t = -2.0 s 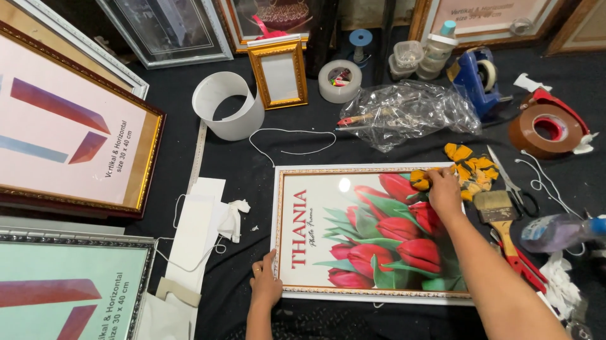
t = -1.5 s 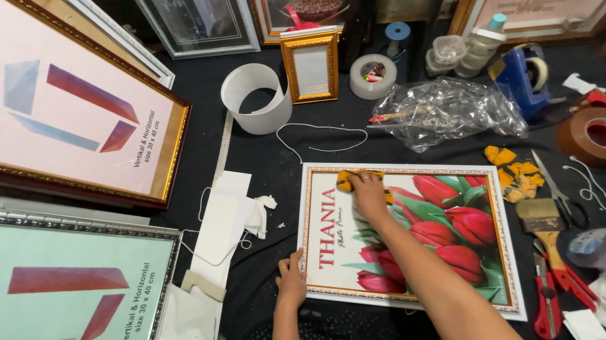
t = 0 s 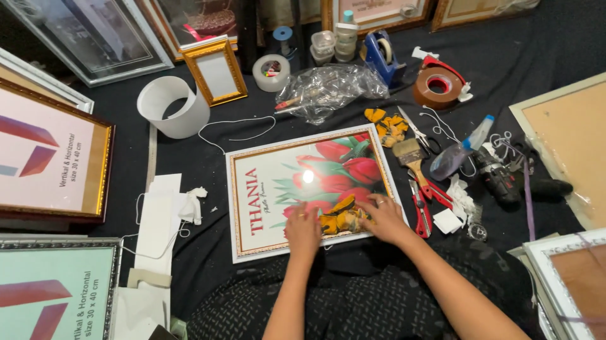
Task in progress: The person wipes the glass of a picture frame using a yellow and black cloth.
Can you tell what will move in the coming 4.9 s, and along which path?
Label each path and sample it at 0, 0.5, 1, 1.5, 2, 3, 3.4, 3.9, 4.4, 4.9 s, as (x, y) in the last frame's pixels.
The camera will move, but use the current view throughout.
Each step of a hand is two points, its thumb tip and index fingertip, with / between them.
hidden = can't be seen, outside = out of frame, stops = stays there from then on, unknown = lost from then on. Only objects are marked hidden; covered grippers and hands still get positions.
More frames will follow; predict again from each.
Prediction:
yellow and black cloth: (341, 218) (324, 219) (254, 232) (368, 207) (260, 232) (365, 212) (274, 235) (288, 229) (363, 208) (252, 218)
left hand: (316, 223)/(312, 207) (310, 226)/(314, 221) (256, 247)/(249, 234) (378, 230)/(377, 219) (254, 244)/(253, 237) (369, 224)/(368, 222) (269, 242)/(270, 238) (294, 237)/(293, 229) (368, 220)/(370, 215) (255, 230)/(250, 218)
right hand: (359, 219)/(357, 203) (379, 214)/(384, 193) (376, 215)/(384, 197) (383, 212)/(385, 198) (381, 209)/(385, 195) (380, 210)/(386, 194) (381, 208)/(387, 193) (380, 208)/(386, 196) (387, 203)/(385, 198) (380, 209)/(388, 188)

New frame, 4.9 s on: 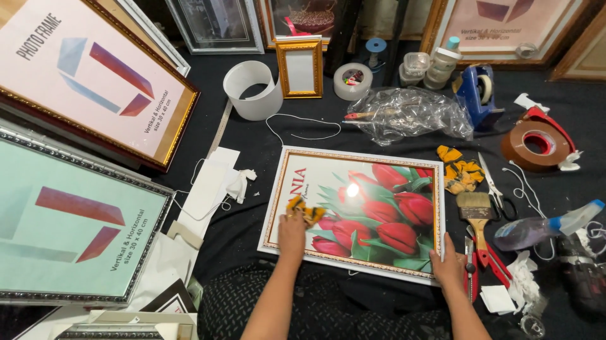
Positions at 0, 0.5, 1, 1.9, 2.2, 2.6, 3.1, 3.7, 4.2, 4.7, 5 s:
yellow and black cloth: (304, 212) (324, 221) (366, 224) (366, 224) (365, 230) (438, 228) (396, 230) (477, 230) stops
clear spray bottle with blue nozzle: (536, 230) (536, 230) (536, 230) (536, 230) (536, 230) (536, 230) (536, 230) (536, 230) (565, 204) (428, 240) (402, 248)
left hand: (300, 223)/(299, 210) (338, 235)/(332, 224) (416, 248)/(422, 227) (320, 211)/(312, 205) (298, 226)/(287, 222) (300, 228)/(285, 224) (308, 233)/(287, 223) (327, 251)/(317, 253) (325, 253)/(313, 247) (329, 247)/(319, 246) (327, 240)/(315, 227)
right hand: (433, 250)/(448, 231) (438, 246)/(442, 228) (419, 238)/(420, 229) (395, 231)/(388, 217) (355, 234)/(348, 230) (435, 236)/(433, 230) (400, 240)/(391, 232) (510, 217)/(518, 218) (577, 172)/(590, 177) (410, 197)/(416, 199) (381, 202)/(386, 205)

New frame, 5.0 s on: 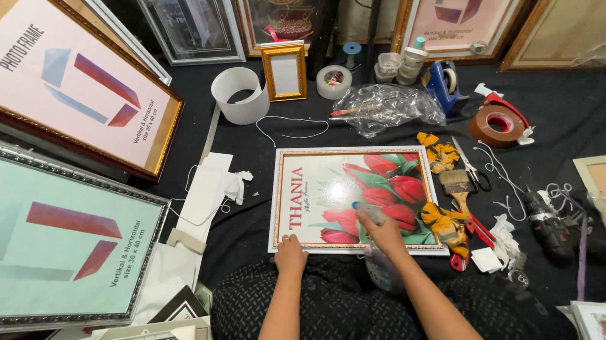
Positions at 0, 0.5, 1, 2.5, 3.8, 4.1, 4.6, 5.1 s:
yellow and black cloth: (445, 227) (445, 227) (435, 220) (398, 216) (387, 231) (323, 231) (300, 234) (398, 237)
clear spray bottle with blue nozzle: (379, 253) (509, 187) (494, 209) stops
left hand: (307, 253)/(294, 242) (308, 252)/(283, 231) (310, 251)/(285, 230) (289, 252)/(278, 231) (289, 259)/(283, 230) (286, 262)/(280, 227) (278, 256)/(277, 226) (276, 250)/(278, 223)
right hand: (355, 210)/(360, 213) (518, 175)/(543, 171) (443, 224)/(447, 211) (390, 226)/(387, 219) (386, 246)/(385, 242) (321, 243)/(321, 239) (300, 249)/(298, 247) (403, 252)/(403, 249)

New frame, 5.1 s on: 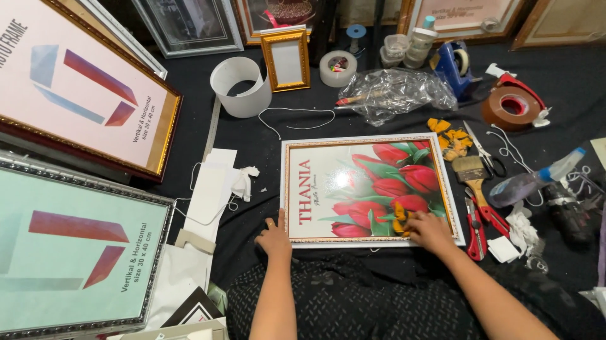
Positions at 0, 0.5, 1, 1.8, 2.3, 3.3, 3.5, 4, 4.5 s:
yellow and black cloth: (402, 220) (400, 223) (304, 231) (409, 201) (302, 214) (310, 207) (300, 218) (299, 166) (349, 164)
left hand: (279, 239)/(280, 211) (279, 240)/(281, 212) (282, 251)/(281, 218) (285, 250)/(282, 219) (287, 256)/(284, 223) (293, 240)/(287, 219) (296, 241)/(288, 222) (293, 245)/(287, 226) (288, 247)/(280, 224)
right hand: (408, 234)/(407, 232) (393, 238)/(392, 232) (301, 240)/(297, 238) (403, 212)/(405, 201) (309, 219)/(304, 213) (314, 206)/(313, 216) (300, 230)/(302, 227) (304, 171)/(299, 168) (354, 175)/(349, 162)

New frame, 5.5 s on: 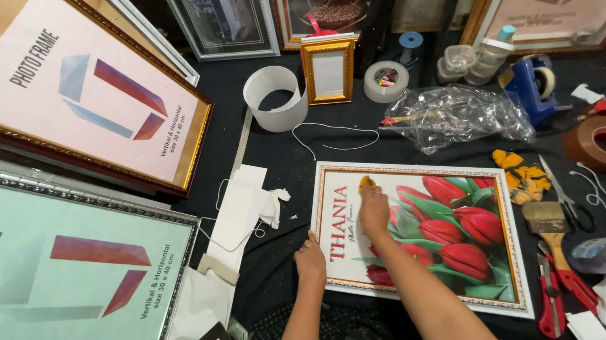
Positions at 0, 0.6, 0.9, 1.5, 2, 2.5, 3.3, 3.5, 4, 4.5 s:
yellow and black cloth: (367, 184) (416, 203) (485, 212) (350, 198) (334, 198) (325, 215) (340, 243) (364, 247) (460, 258) (429, 247)
left hand: (313, 251)/(309, 232) (310, 249)/(306, 228) (310, 251)/(306, 225) (312, 255)/(307, 226) (305, 247)/(306, 222) (308, 261)/(305, 221) (299, 240)/(299, 219) (298, 238)/(298, 218) (296, 241)/(295, 219) (309, 253)/(297, 220)
right hand: (372, 200)/(368, 184) (422, 211)/(420, 203) (488, 230)/(487, 210) (359, 210)/(350, 198) (339, 208)/(333, 193) (328, 222)/(318, 219) (333, 250)/(331, 251) (368, 254)/(365, 256) (466, 261)/(462, 262) (430, 254)/(425, 243)

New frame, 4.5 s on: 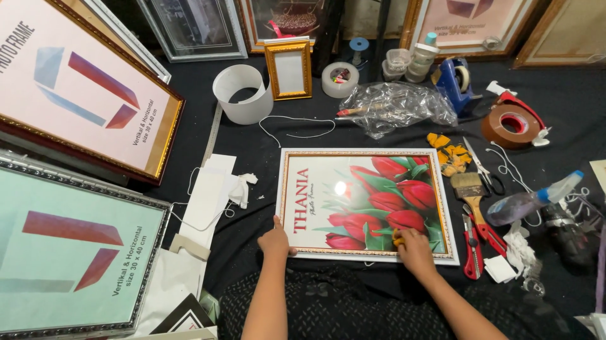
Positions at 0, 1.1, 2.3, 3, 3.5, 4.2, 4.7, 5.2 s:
yellow and black cloth: (400, 238) (320, 214) (339, 229) (390, 194) (340, 200) (297, 179) (342, 177) (420, 183)
left hand: (288, 250)/(275, 219) (293, 250)/(271, 215) (280, 220)/(274, 223) (281, 223)/(274, 226) (281, 223)/(275, 228) (290, 222)/(279, 228) (285, 222)/(277, 227) (283, 224)/(274, 228)
right hand: (400, 245)/(395, 235) (329, 224)/(319, 216) (338, 243)/(337, 229) (391, 205)/(387, 193) (336, 209)/(336, 203) (296, 187)/(299, 184) (342, 173)/(341, 165) (423, 175)/(434, 170)

